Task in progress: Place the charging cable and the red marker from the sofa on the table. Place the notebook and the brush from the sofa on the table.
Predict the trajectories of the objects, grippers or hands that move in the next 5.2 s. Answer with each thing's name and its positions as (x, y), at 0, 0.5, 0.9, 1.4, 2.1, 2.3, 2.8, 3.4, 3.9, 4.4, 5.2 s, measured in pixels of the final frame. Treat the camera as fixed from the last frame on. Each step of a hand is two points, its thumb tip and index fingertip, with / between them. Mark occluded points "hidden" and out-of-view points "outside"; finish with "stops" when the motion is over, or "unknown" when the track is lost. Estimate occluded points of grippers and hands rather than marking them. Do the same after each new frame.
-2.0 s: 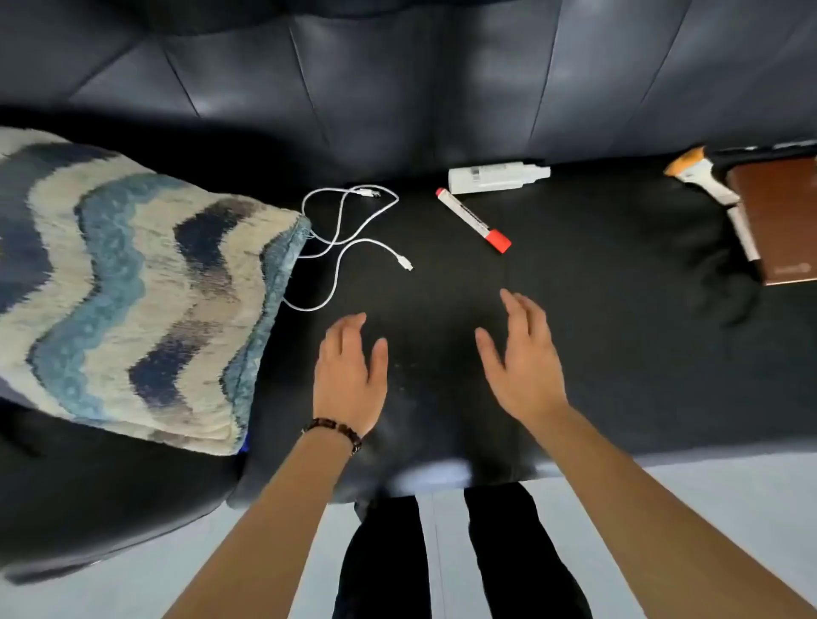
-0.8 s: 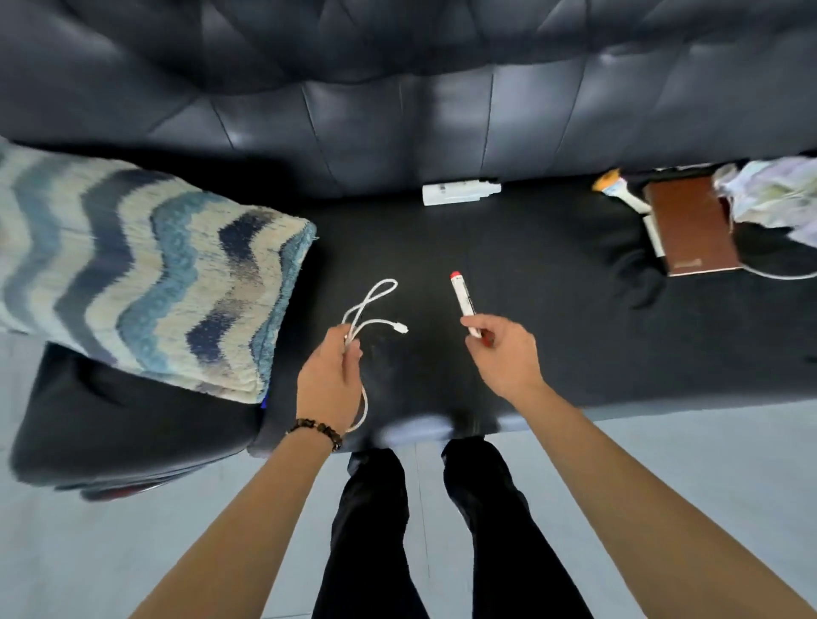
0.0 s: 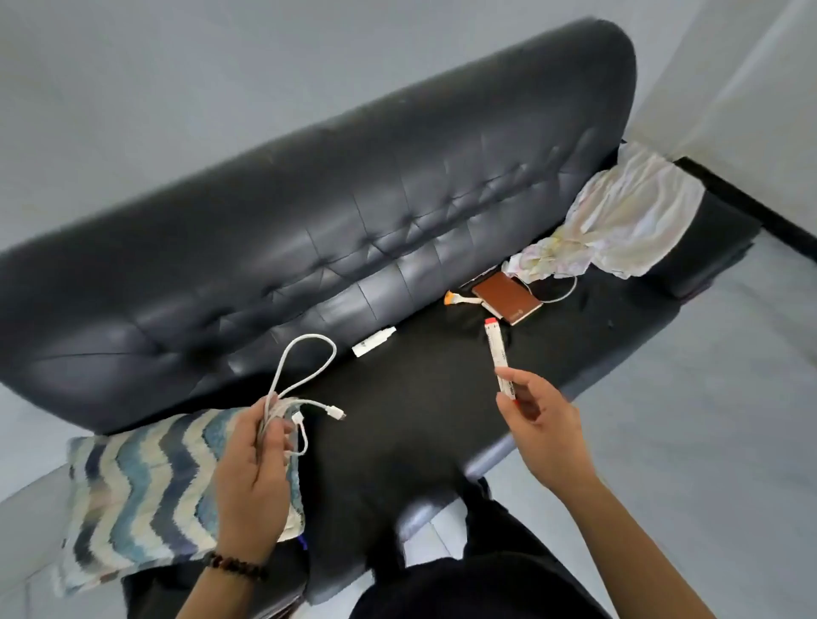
white charging cable: (291, 393) (644, 459) outside outside outside outside outside outside outside outside outside
red-capped marker: (499, 360) outside outside outside outside outside outside outside outside outside outside
left hand: (277, 424)/(284, 400) (575, 446)/(600, 436) outside outside outside outside outside outside outside outside outside
right hand: (501, 398)/(495, 375) outside outside outside outside outside outside outside outside outside outside

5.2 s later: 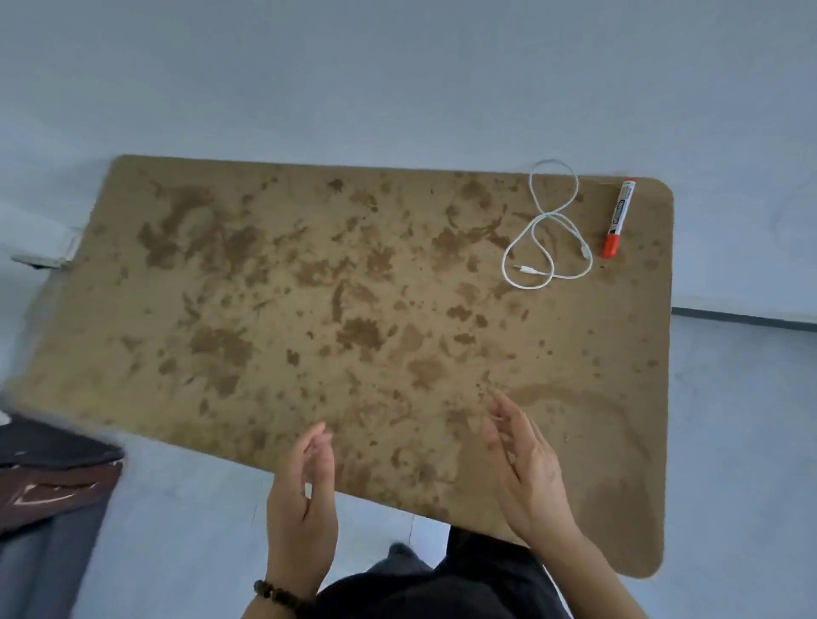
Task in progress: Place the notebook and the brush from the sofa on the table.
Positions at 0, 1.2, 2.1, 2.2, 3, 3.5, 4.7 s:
left hand: (329, 452)/(331, 424) outside outside outside outside outside outside
right hand: (488, 425)/(490, 392) outside outside outside outside outside outside

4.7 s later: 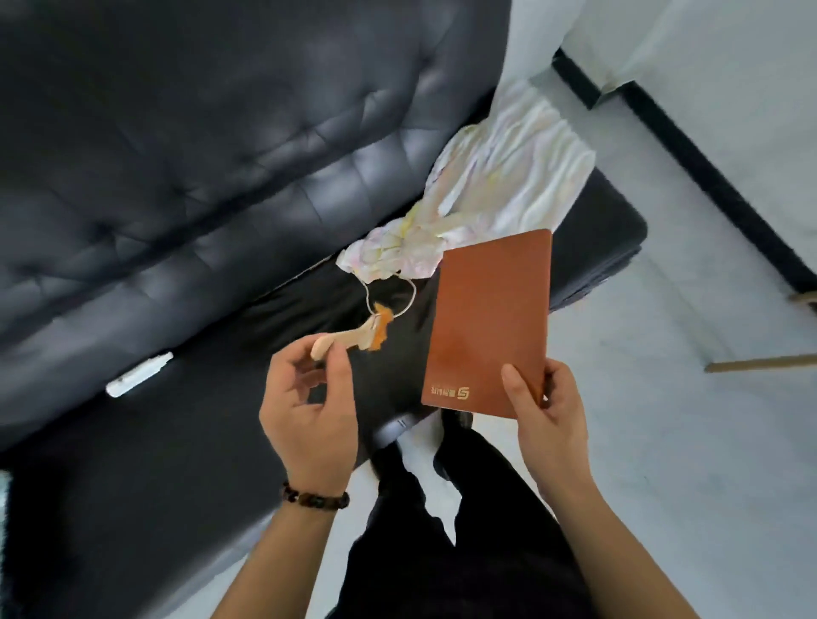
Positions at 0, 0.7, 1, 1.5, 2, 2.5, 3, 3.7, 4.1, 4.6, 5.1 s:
brown notebook: (489, 323) outside outside outside outside outside outside outside outside stops
wooden brush with orange bristles: (357, 336) outside outside outside outside outside outside outside outside stops
left hand: (336, 345)/(328, 339) outside outside outside outside outside outside outside outside outside outside
right hand: (509, 365)/(517, 361) outside outside outside outside outside outside outside outside outside outside

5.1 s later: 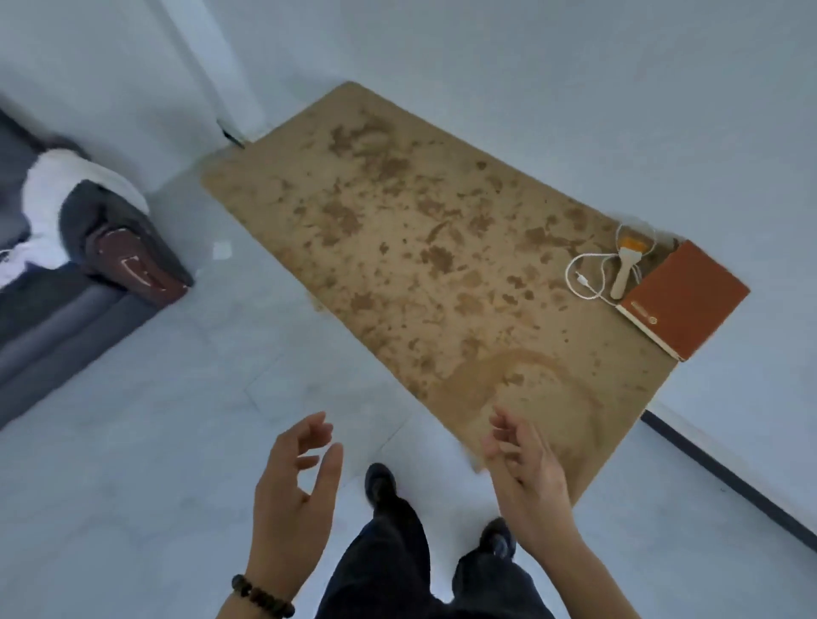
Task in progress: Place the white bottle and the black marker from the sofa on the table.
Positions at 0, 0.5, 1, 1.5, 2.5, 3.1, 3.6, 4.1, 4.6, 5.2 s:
left hand: (337, 448)/(330, 418) outside outside outside outside outside outside outside outside outside
right hand: (489, 437)/(491, 411) (43, 539)/(32, 502) outside outside outside outside outside outside outside outside

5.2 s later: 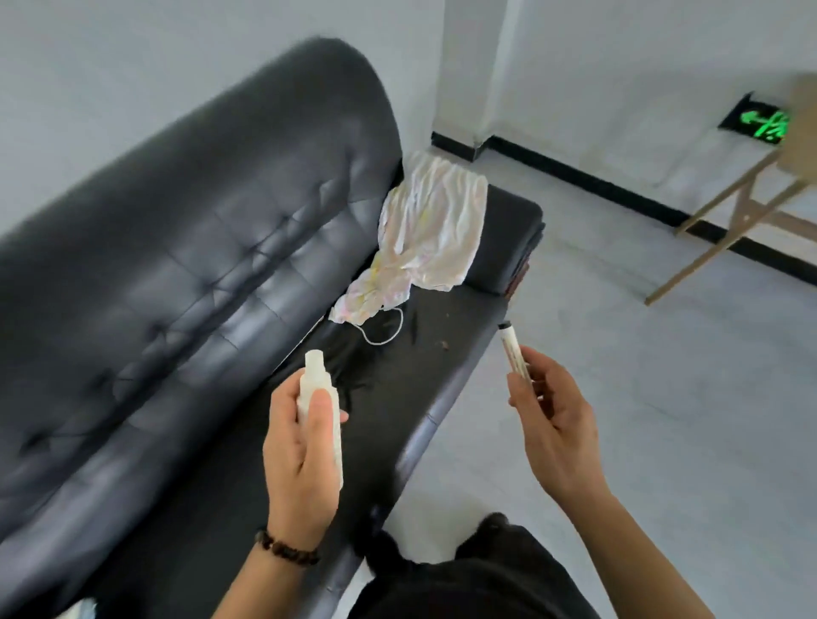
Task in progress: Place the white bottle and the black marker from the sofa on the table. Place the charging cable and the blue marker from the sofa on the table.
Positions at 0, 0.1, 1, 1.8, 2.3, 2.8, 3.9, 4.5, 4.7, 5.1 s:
white bottle: (320, 415) (404, 386) outside outside outside outside outside stops
black-capped marker: (516, 357) (609, 365) outside outside outside outside outside outside stops
left hand: (323, 395)/(329, 377) (410, 373)/(409, 353) outside outside outside outside outside outside outside outside
right hand: (514, 377)/(511, 354) (597, 387)/(603, 362) outside outside outside outside outside outside outside outside

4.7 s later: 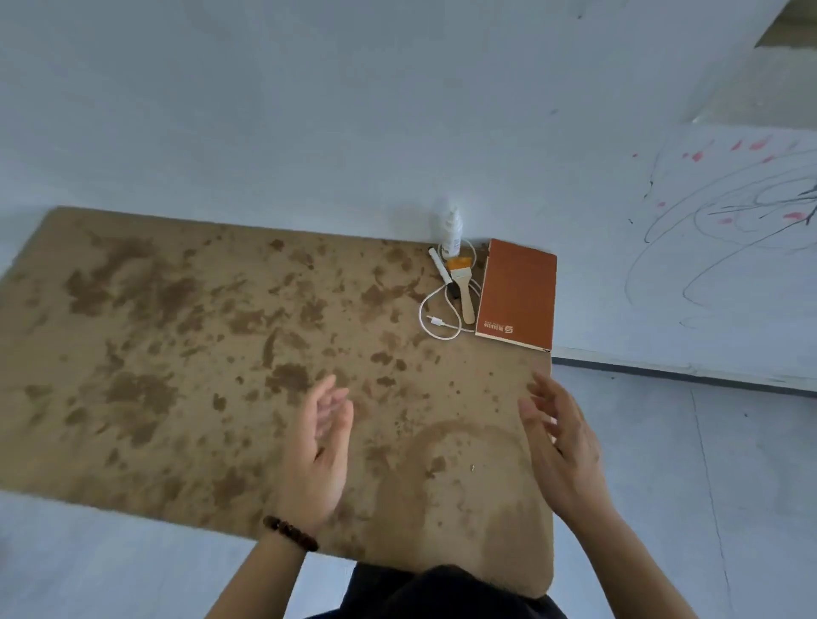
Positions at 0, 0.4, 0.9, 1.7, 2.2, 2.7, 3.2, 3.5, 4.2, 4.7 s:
left hand: (346, 404)/(339, 376) outside unknown
right hand: (525, 402)/(529, 372) (424, 604)/(419, 545) outside outside outside outside outside outside outside outside

